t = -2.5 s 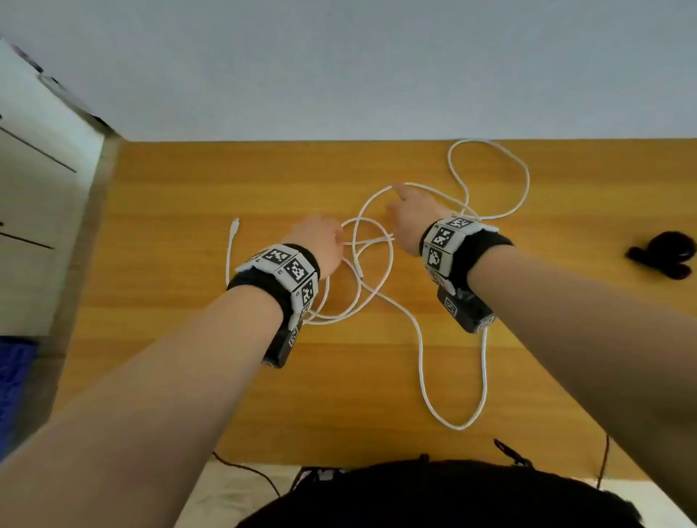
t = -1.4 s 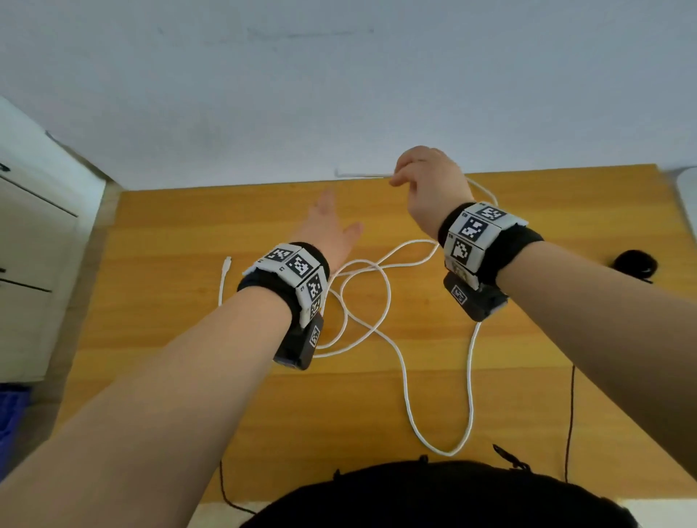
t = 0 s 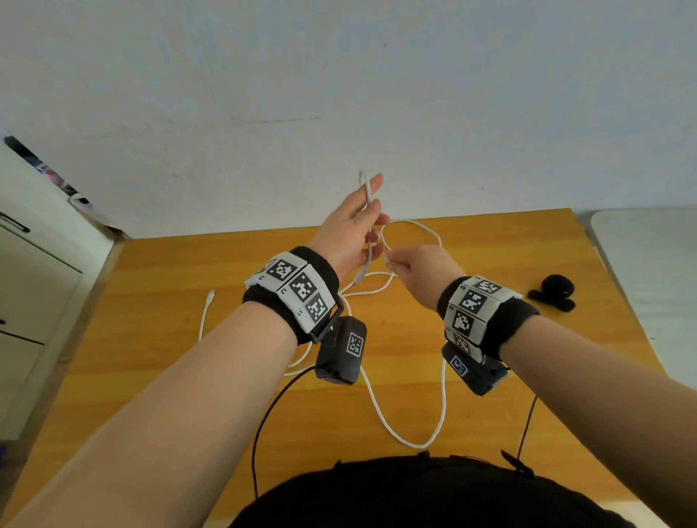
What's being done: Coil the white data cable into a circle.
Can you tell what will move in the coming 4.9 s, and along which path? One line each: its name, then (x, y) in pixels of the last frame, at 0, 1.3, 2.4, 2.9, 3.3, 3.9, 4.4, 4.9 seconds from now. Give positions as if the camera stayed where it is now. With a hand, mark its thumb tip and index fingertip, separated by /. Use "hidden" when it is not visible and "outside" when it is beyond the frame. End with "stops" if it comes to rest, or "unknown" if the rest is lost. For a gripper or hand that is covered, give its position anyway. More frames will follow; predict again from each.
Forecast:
white data cable: (381, 267) (378, 268) (379, 278) (386, 269) (385, 251) (374, 257) (366, 258) (374, 260)
left hand: (376, 203)/(383, 179) (374, 230)/(381, 198) (373, 224)/(393, 243) (367, 217)/(375, 235) (341, 191)/(355, 204) (351, 188)/(376, 192) (370, 207)/(370, 181) (383, 225)/(381, 191)
right hand: (391, 257)/(385, 267) (383, 271)/(386, 262) (398, 224)/(385, 243) (414, 221)/(392, 254) (408, 278)/(398, 289) (393, 284)/(376, 282) (388, 285)/(376, 272) (381, 281)/(384, 263)

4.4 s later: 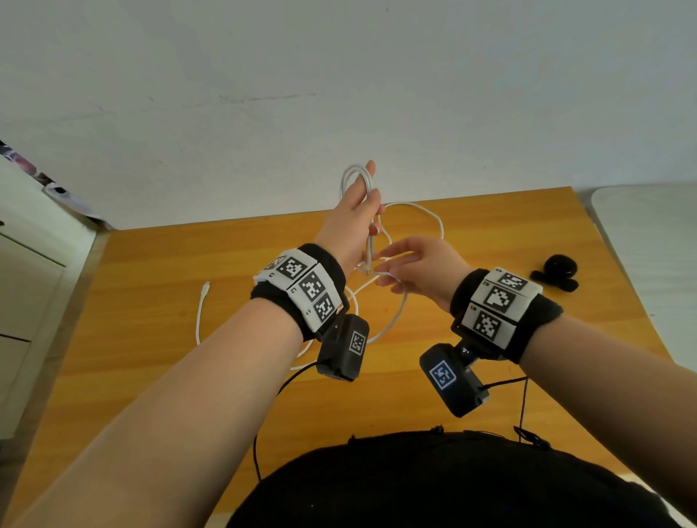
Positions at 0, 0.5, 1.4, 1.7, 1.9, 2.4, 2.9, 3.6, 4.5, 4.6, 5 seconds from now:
white data cable: (374, 245) (382, 247) (381, 253) (375, 253) (379, 258) (398, 259) (397, 258) (392, 233) (382, 218) (382, 220) (372, 217)
left hand: (376, 190)/(375, 162) (390, 210)/(387, 173) (388, 246)/(392, 223) (369, 222)/(369, 195) (368, 227)/(380, 225) (393, 205)/(401, 244) (376, 208)/(391, 234) (354, 188)/(364, 206) (327, 181)/(348, 191) (327, 180)/(347, 190) (306, 175)/(324, 184)
right hand: (397, 272)/(383, 259) (390, 269)/(392, 249) (393, 269)/(403, 253) (384, 290)/(391, 297) (403, 242)/(400, 257) (409, 196)/(403, 214) (420, 182)/(434, 218) (423, 218)/(397, 251) (437, 244)/(432, 246) (433, 248)/(426, 250) (421, 277)/(419, 284)

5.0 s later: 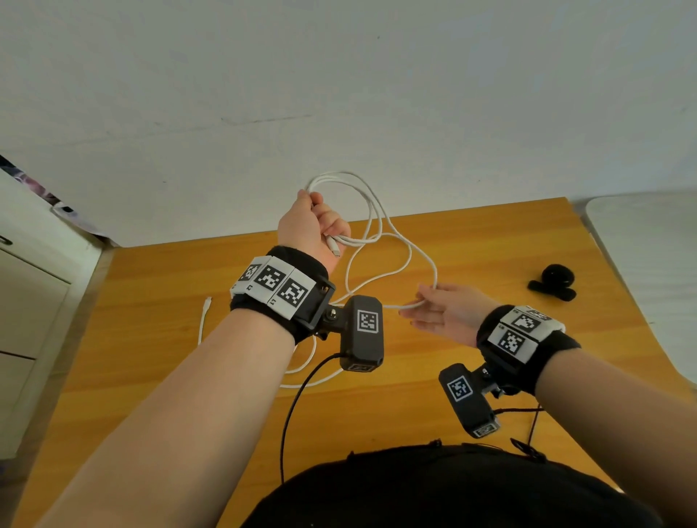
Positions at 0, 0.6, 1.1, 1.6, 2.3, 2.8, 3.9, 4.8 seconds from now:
white data cable: (368, 231) (357, 232) (361, 255) (369, 257) (374, 261) (377, 269) (395, 266) (410, 262)
left hand: (304, 192)/(321, 201) (306, 192)/(323, 199) (357, 216)/(373, 221) (381, 239)/(380, 251) (377, 245)/(378, 247) (371, 248)/(377, 264) (369, 235)/(383, 251) (397, 232)/(411, 255)
right hand: (418, 288)/(416, 295) (428, 266)/(415, 259) (406, 274)/(385, 276) (387, 285)/(398, 269) (402, 248)/(397, 258) (403, 239)/(399, 254) (417, 220)/(406, 232) (437, 211)/(424, 231)

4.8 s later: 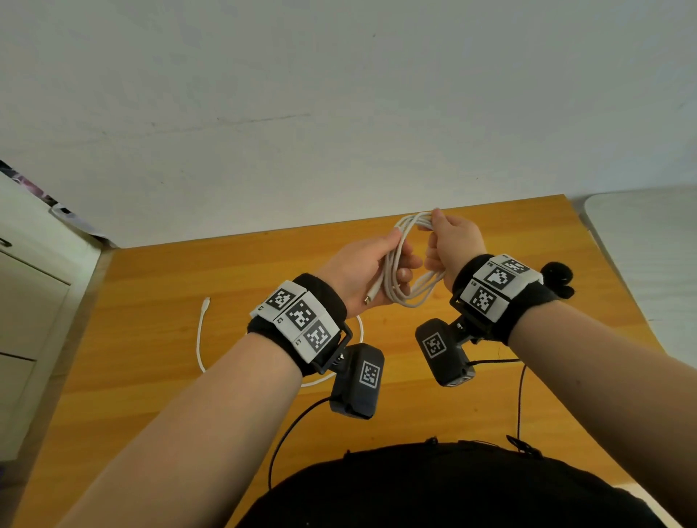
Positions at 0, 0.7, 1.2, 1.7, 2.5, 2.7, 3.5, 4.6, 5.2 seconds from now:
white data cable: (407, 261) (415, 263) (395, 233) (372, 222) (357, 221) (353, 221) (343, 221) (394, 265) (394, 260)
left hand: (395, 231)/(409, 254) (397, 229)/(410, 247) (356, 192)/(368, 208) (321, 183)/(332, 198) (371, 209)/(379, 224) (377, 217)/(377, 227) (368, 213)/(363, 227) (369, 215)/(369, 243) (365, 209)/(365, 237)
right hand: (434, 210)/(422, 230) (436, 220)/(428, 224) (432, 217)/(392, 253) (418, 259)/(416, 260) (389, 270)/(366, 266) (385, 270)/(388, 267) (402, 250)/(403, 262) (423, 235)/(441, 240) (426, 218)/(408, 237)

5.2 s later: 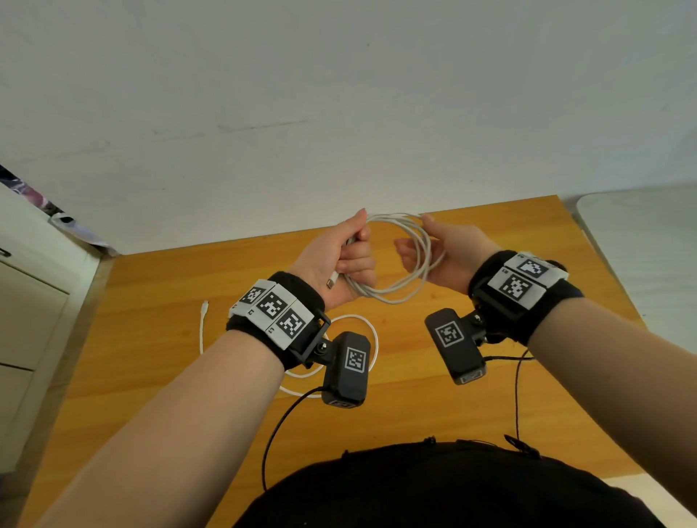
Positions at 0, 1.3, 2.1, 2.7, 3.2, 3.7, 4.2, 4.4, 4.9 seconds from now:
white data cable: (392, 259) (383, 214) (367, 232) (361, 211) (367, 229) (372, 243) (389, 270) (392, 279) (395, 271)
left hand: (363, 210)/(364, 236) (331, 180)/(350, 191) (357, 190)/(371, 203) (384, 211)/(380, 225) (383, 231)/(374, 237) (377, 228)/(377, 241) (388, 226)/(396, 250) (390, 236)/(394, 258) (384, 216)/(390, 249)
right hand: (422, 218)/(405, 236) (378, 284)/(380, 277) (396, 271)/(379, 259) (381, 288)/(381, 263) (387, 295)/(391, 269) (395, 239)/(393, 253) (390, 236)/(386, 223) (392, 240)/(398, 253) (397, 227)/(397, 247)

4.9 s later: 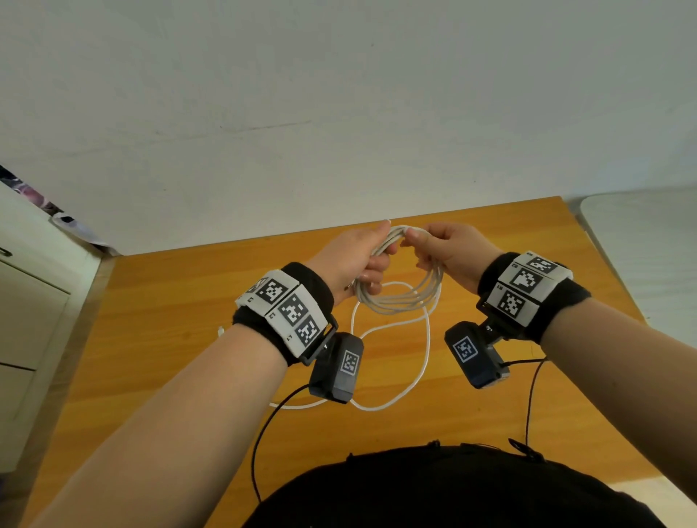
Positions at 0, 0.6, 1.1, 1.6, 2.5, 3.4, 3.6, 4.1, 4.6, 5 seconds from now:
white data cable: (399, 274) (391, 226) (396, 197) (445, 134) (410, 176) (378, 242) (373, 244) (347, 273) (347, 296) (343, 287)
left hand: (388, 218)/(394, 252) (351, 174)/(359, 201) (357, 148)/(367, 176) (401, 71)/(422, 107) (415, 154)/(428, 172) (382, 208)/(382, 219) (375, 209)/(377, 225) (356, 241)/(362, 252) (342, 255)/(350, 283) (319, 231)/(333, 262)
right hand: (401, 230)/(401, 249) (427, 252)/(416, 263) (474, 145)/(473, 149) (474, 171)/(466, 171) (454, 243)/(453, 258) (413, 251)/(419, 251) (407, 241)/(414, 245) (393, 242)/(396, 238) (371, 234)/(370, 235) (368, 239)/(344, 255)

